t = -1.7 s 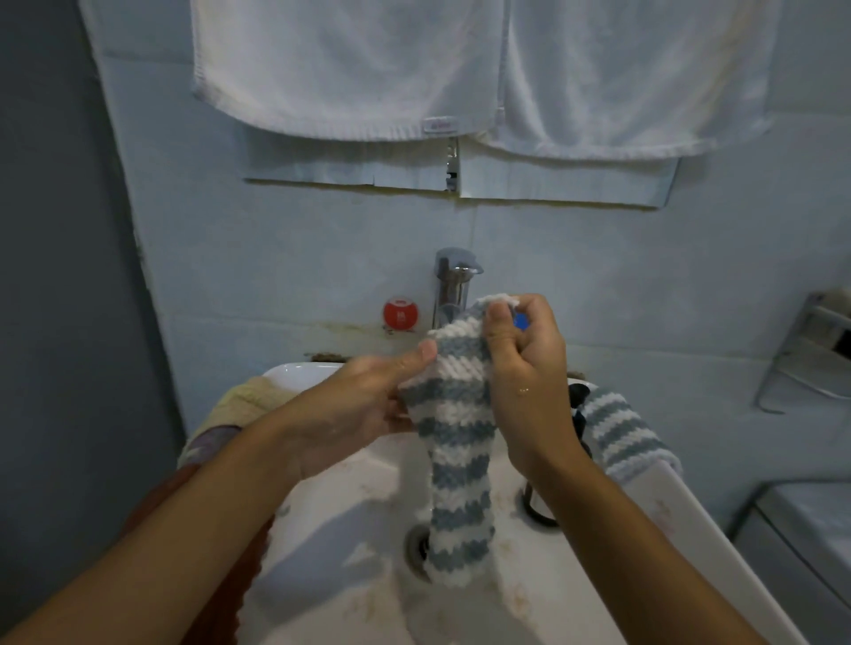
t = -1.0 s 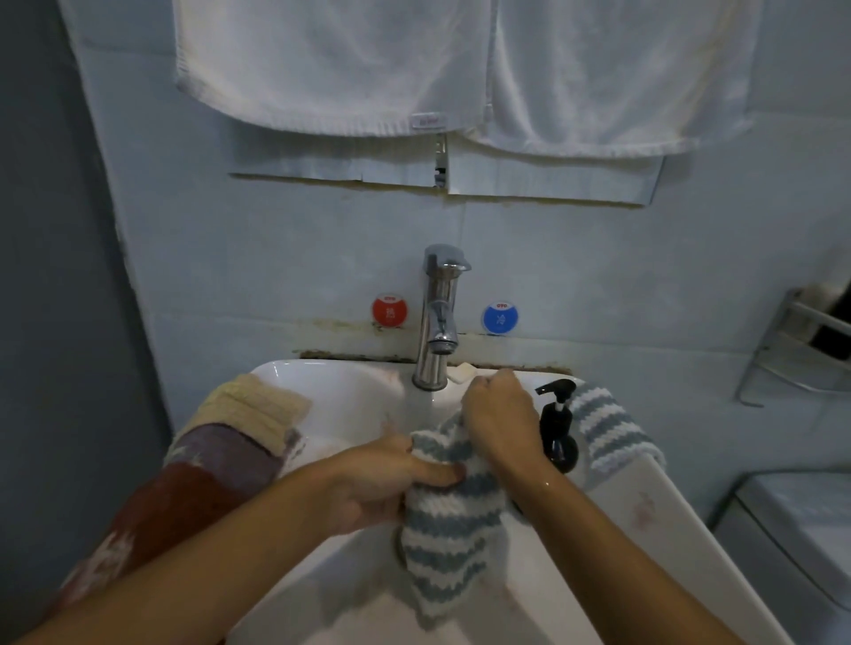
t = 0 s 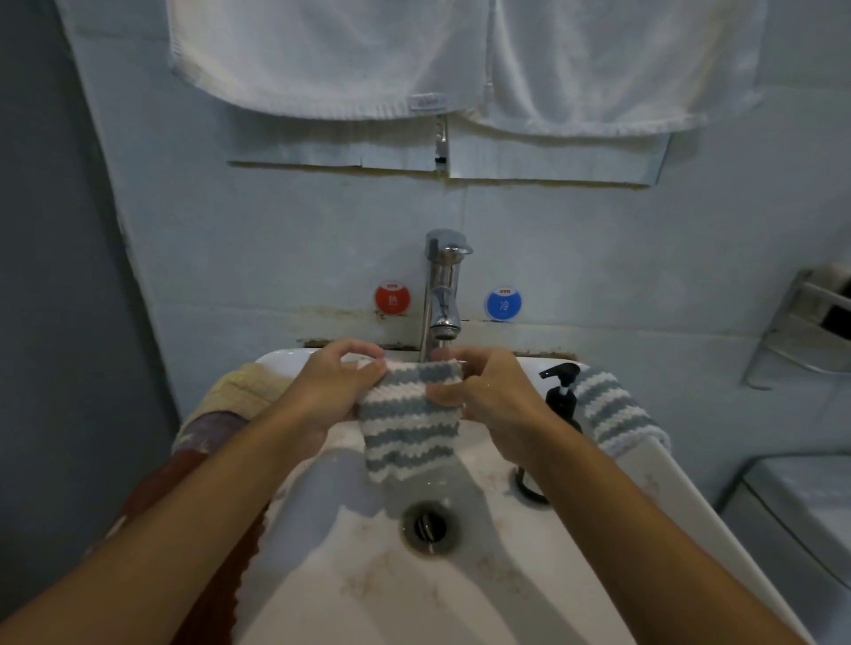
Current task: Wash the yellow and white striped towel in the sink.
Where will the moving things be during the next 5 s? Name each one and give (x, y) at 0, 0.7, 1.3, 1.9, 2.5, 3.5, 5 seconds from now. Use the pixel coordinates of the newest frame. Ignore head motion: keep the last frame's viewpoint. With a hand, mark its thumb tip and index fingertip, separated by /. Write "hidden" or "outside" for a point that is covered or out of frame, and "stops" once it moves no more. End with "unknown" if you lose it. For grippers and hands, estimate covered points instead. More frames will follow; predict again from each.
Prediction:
gray and white striped towel: (411, 416) (418, 412) (421, 415) (417, 395) (416, 415) (420, 442) (407, 412)
left hand: (385, 361)/(385, 356) (395, 373)/(392, 383) (398, 375)/(408, 390) (372, 392)/(385, 378) (401, 398)/(394, 373) (399, 449)/(415, 430) (408, 375)/(406, 380)
right hand: (428, 388)/(428, 357) (429, 395)/(431, 373) (444, 357)/(441, 368) (449, 398)/(427, 383) (417, 455)/(409, 430) (412, 469)/(412, 466) (409, 385)/(418, 382)

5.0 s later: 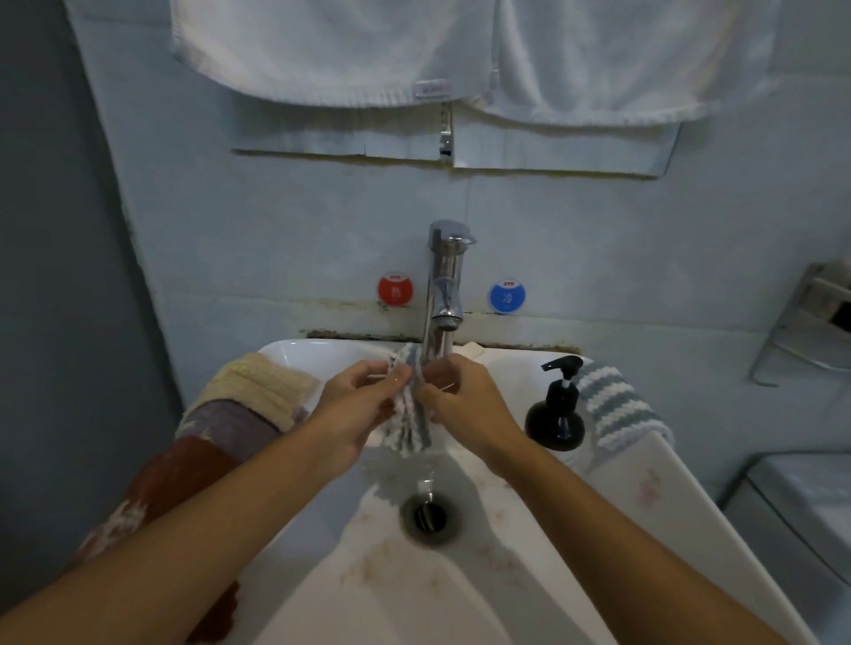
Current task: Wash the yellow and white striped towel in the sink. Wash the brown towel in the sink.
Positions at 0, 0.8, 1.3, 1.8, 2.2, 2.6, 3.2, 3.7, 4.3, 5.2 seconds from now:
gray and white striped towel: (408, 403) (408, 407) (491, 451) (651, 462) (646, 470) (646, 460) stops
brown towel: (162, 495) (162, 495) (162, 495) (162, 495) (162, 495) (162, 495) (132, 558) (105, 550) (157, 519) (149, 518)
left hand: (410, 365)/(408, 371) (360, 354)/(387, 373) (388, 379)/(402, 386) (404, 387)/(415, 391) (408, 392)/(422, 400) (426, 400)/(423, 420) (151, 418)/(165, 413) (135, 435)/(143, 443) (193, 407)/(189, 413) (175, 408)/(170, 402)
right hand: (410, 375)/(419, 372) (437, 357)/(429, 365) (514, 382)/(512, 390) (683, 407)/(696, 427) (636, 451)/(670, 447) (633, 424)/(695, 423) (223, 457)/(240, 444) (188, 454)/(206, 443) (245, 431)/(251, 430) (200, 462)/(203, 423)

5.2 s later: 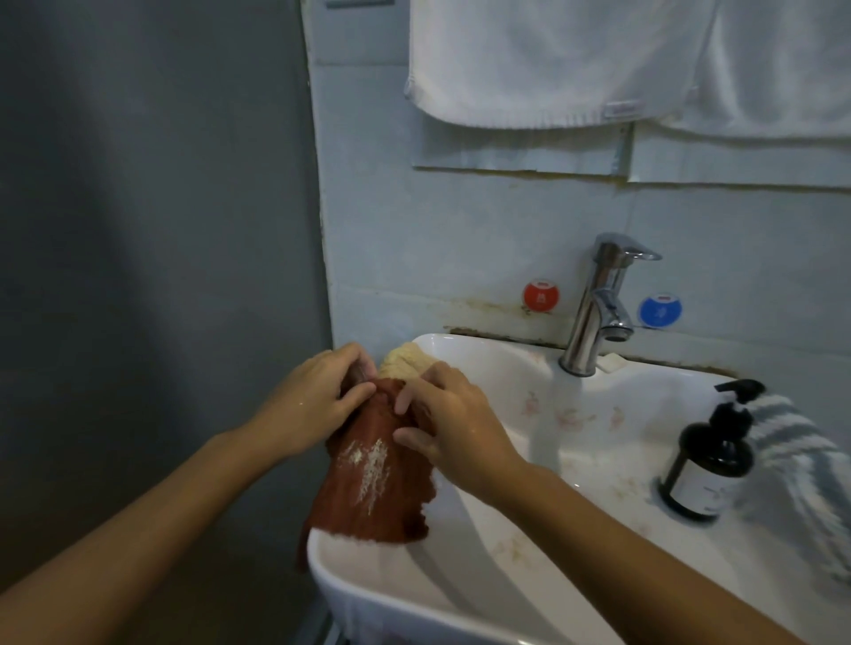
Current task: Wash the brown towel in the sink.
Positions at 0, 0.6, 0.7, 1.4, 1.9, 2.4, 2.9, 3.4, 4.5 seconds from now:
brown towel: (376, 468) (405, 457) (438, 453) (576, 462) (615, 445) (612, 449) (605, 421) (615, 413) (707, 450)
left hand: (373, 384)/(371, 378) (366, 402)/(370, 392) (367, 404)/(369, 394) (574, 419)/(560, 421) (597, 407)/(609, 379) (569, 412)/(616, 398) (589, 432)/(592, 371) (603, 419)/(599, 370) (666, 442)/(684, 400)
right hand: (393, 431)/(397, 399) (435, 400)/(443, 395) (470, 389)/(470, 377) (584, 441)/(589, 437) (606, 400)/(589, 404) (614, 384)/(598, 357) (645, 266)/(646, 232) (656, 226)/(648, 215) (721, 336)/(713, 343)

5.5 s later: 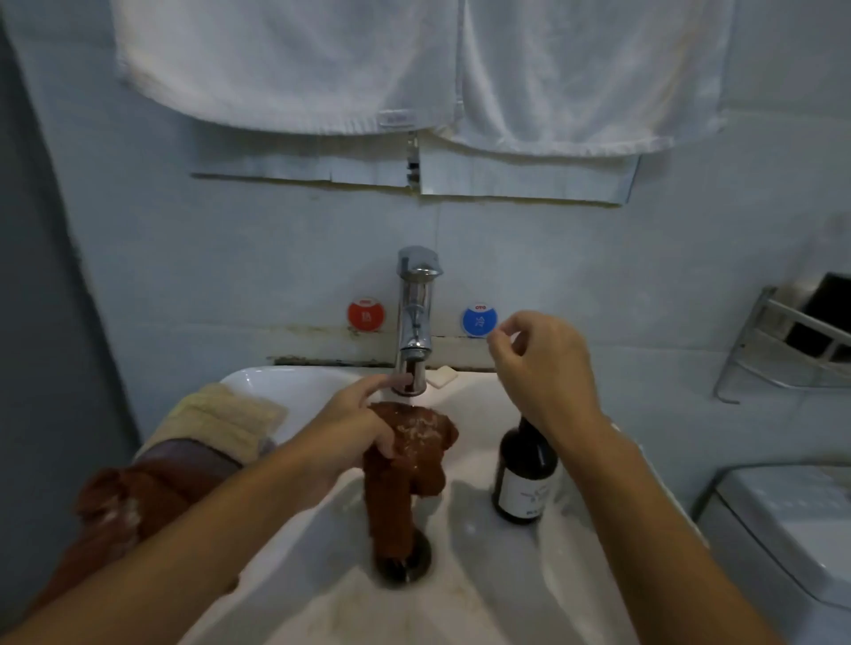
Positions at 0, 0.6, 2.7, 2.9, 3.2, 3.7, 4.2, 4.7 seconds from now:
brown towel: (403, 460) (375, 489) (391, 414) (401, 484) (404, 418) (401, 440) (397, 462) (393, 486)
left hand: (390, 457)/(419, 383) (340, 473)/(412, 399) (378, 396)/(394, 417) (385, 397)/(408, 418) (387, 389)/(408, 414) (389, 388)/(410, 407) (383, 388)/(406, 408) (379, 391)/(400, 412)
right hand: (497, 323)/(495, 336) (381, 455)/(374, 475) (391, 399)/(375, 413) (399, 385)/(377, 407) (401, 393)/(382, 410) (397, 393)/(380, 409) (397, 387)/(380, 400) (393, 392)/(374, 408)

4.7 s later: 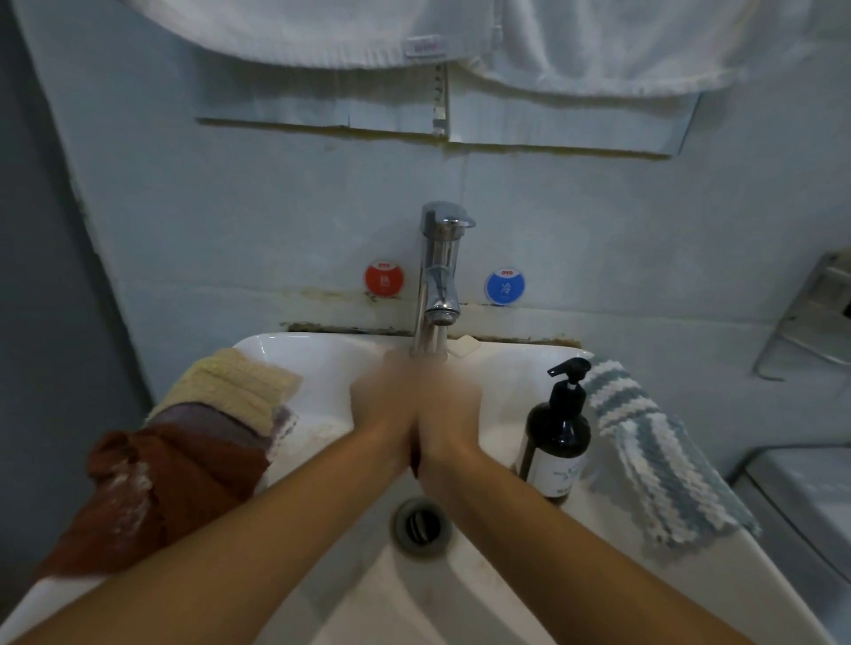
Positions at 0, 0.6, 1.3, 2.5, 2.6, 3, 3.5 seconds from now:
brown towel: (415, 456) (418, 442) (414, 438) (416, 443) (429, 455) (406, 385) (405, 400)
right hand: (415, 360)/(395, 375) (409, 367)/(392, 385) (415, 362)/(396, 377) (414, 356)/(396, 371) (414, 358)/(396, 377) (457, 339)/(444, 361) (408, 335)/(390, 357)

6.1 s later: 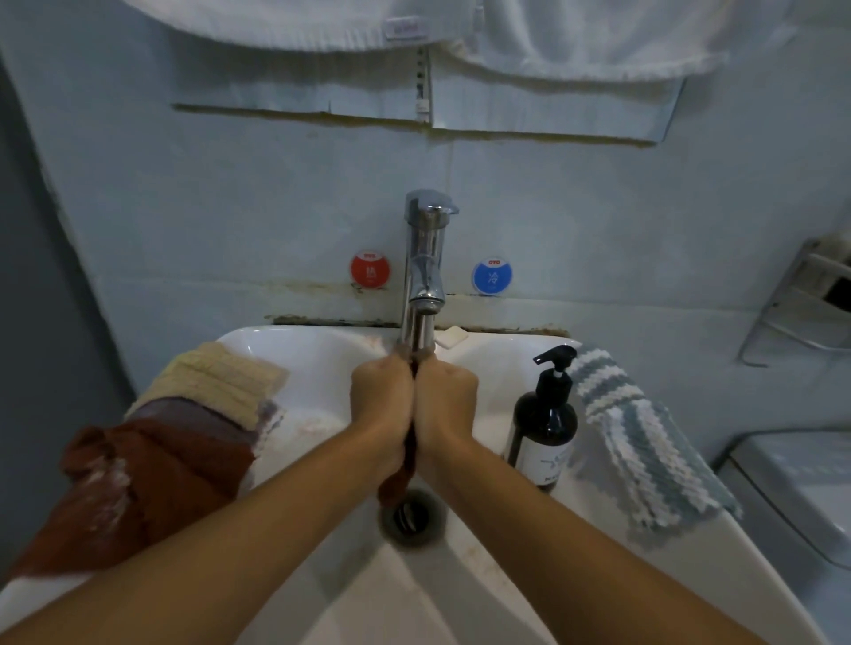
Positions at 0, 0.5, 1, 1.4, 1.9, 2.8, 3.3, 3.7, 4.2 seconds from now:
brown towel: (403, 468) (406, 478) (404, 478) (403, 460) (400, 462) (418, 414) (388, 383) (389, 388) (401, 384)
right hand: (404, 354)/(391, 375) (413, 353)/(396, 367) (424, 339)/(400, 359) (411, 348)/(392, 367) (413, 350)/(393, 367) (470, 338)/(453, 364) (446, 331)/(420, 349) (417, 337)/(392, 364) (488, 311)/(460, 337)

